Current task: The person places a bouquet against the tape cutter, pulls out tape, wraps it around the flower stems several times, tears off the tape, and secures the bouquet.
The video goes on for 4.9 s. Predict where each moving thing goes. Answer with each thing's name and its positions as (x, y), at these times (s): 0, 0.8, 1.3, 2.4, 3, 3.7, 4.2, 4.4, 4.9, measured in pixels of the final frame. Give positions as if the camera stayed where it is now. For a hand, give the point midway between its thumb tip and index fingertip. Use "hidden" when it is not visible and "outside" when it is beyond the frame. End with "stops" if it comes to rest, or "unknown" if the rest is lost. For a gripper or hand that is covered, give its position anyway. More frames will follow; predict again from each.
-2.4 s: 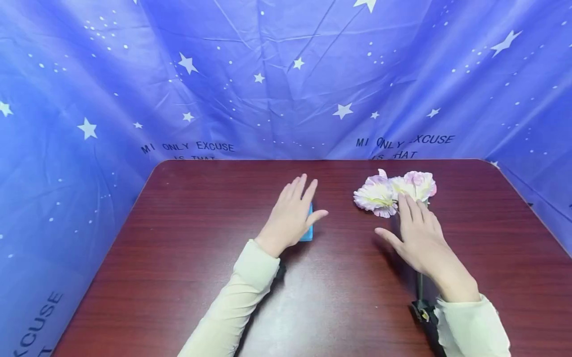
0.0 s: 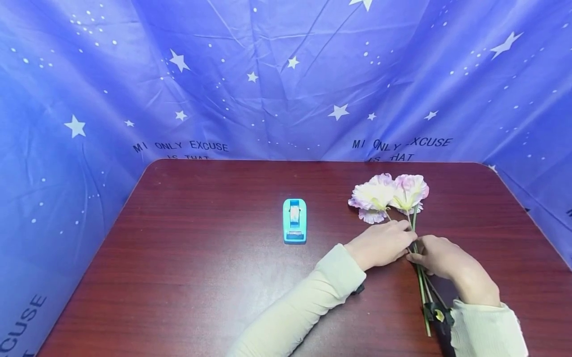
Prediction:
bouquet of pink flowers with green stems: (398, 210) (401, 201) (386, 196) (368, 198) (365, 200) (326, 201) (315, 199) (302, 198) (274, 197)
left hand: (418, 248) (417, 238) (412, 225) (403, 227) (397, 222) (357, 216) (347, 212) (338, 211) (312, 208)
right hand: (421, 260) (420, 250) (416, 253) (416, 254) (417, 253) (380, 243) (369, 241) (358, 237) (337, 228)

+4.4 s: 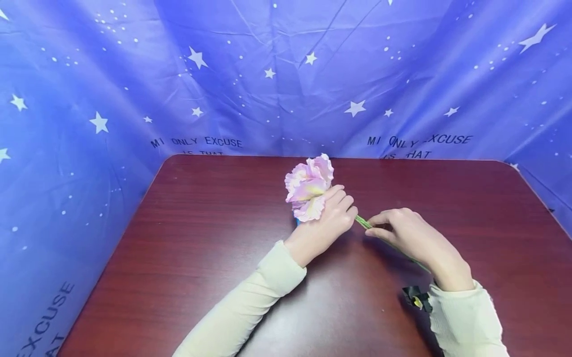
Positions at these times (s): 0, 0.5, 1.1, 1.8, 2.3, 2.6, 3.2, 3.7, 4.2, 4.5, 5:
bouquet of pink flowers with green stems: (321, 196) (294, 196) (271, 210) (269, 221) stops
left hand: (355, 209) (328, 206) (305, 220) (297, 231) (293, 231) (294, 230) (295, 229) (295, 231) (296, 232) (299, 235) (302, 237)
right hand: (374, 235) (353, 227) (339, 232) (336, 241) (334, 241) (337, 240) (339, 238) (339, 240) (341, 239) (340, 241) (336, 238)

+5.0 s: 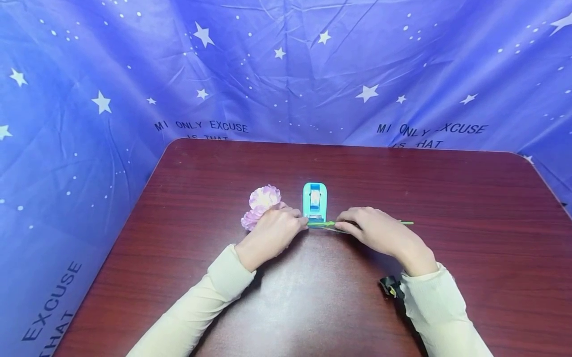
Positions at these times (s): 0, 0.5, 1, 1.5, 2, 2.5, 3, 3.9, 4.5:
right hand: (344, 229) (328, 217) (325, 217) (323, 214) (324, 209) (324, 214) (323, 216) (323, 237) (320, 243)

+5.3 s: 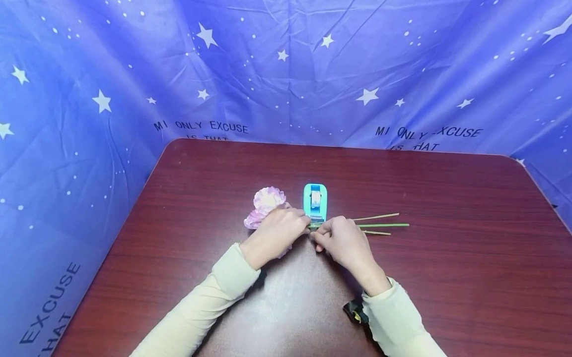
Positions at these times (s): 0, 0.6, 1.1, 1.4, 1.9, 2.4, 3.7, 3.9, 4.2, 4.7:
right hand: (322, 242) (323, 235) (332, 231) (332, 227) (329, 227) (330, 229) (327, 233) (326, 232) (324, 232) (321, 230)

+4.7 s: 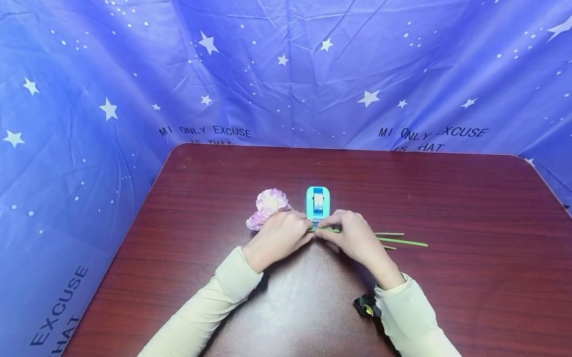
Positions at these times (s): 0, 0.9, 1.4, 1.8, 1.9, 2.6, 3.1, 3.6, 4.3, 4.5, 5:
bouquet of pink flowers with green stems: (278, 217) (279, 218) (279, 220) (279, 224) (279, 225) (282, 230) stops
left hand: (317, 233) (317, 232) (315, 234) (315, 237) (315, 238) (317, 244) (316, 244) (315, 243) (314, 249) stops

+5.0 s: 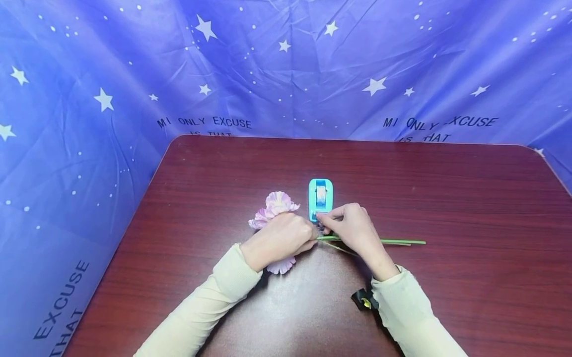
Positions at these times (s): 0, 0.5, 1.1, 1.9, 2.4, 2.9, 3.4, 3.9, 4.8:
bouquet of pink flowers with green stems: (284, 228) (284, 228) (285, 227) (286, 227) (283, 223) (285, 222) (280, 219) (274, 215) (274, 216)
left hand: (317, 243) (316, 242) (317, 242) (321, 243) (319, 237) (324, 235) (320, 233) (316, 225) (314, 224)
right hand: (329, 224) (328, 224) (328, 224) (328, 229) (329, 225) (330, 226) (333, 217) (337, 233) (335, 227)

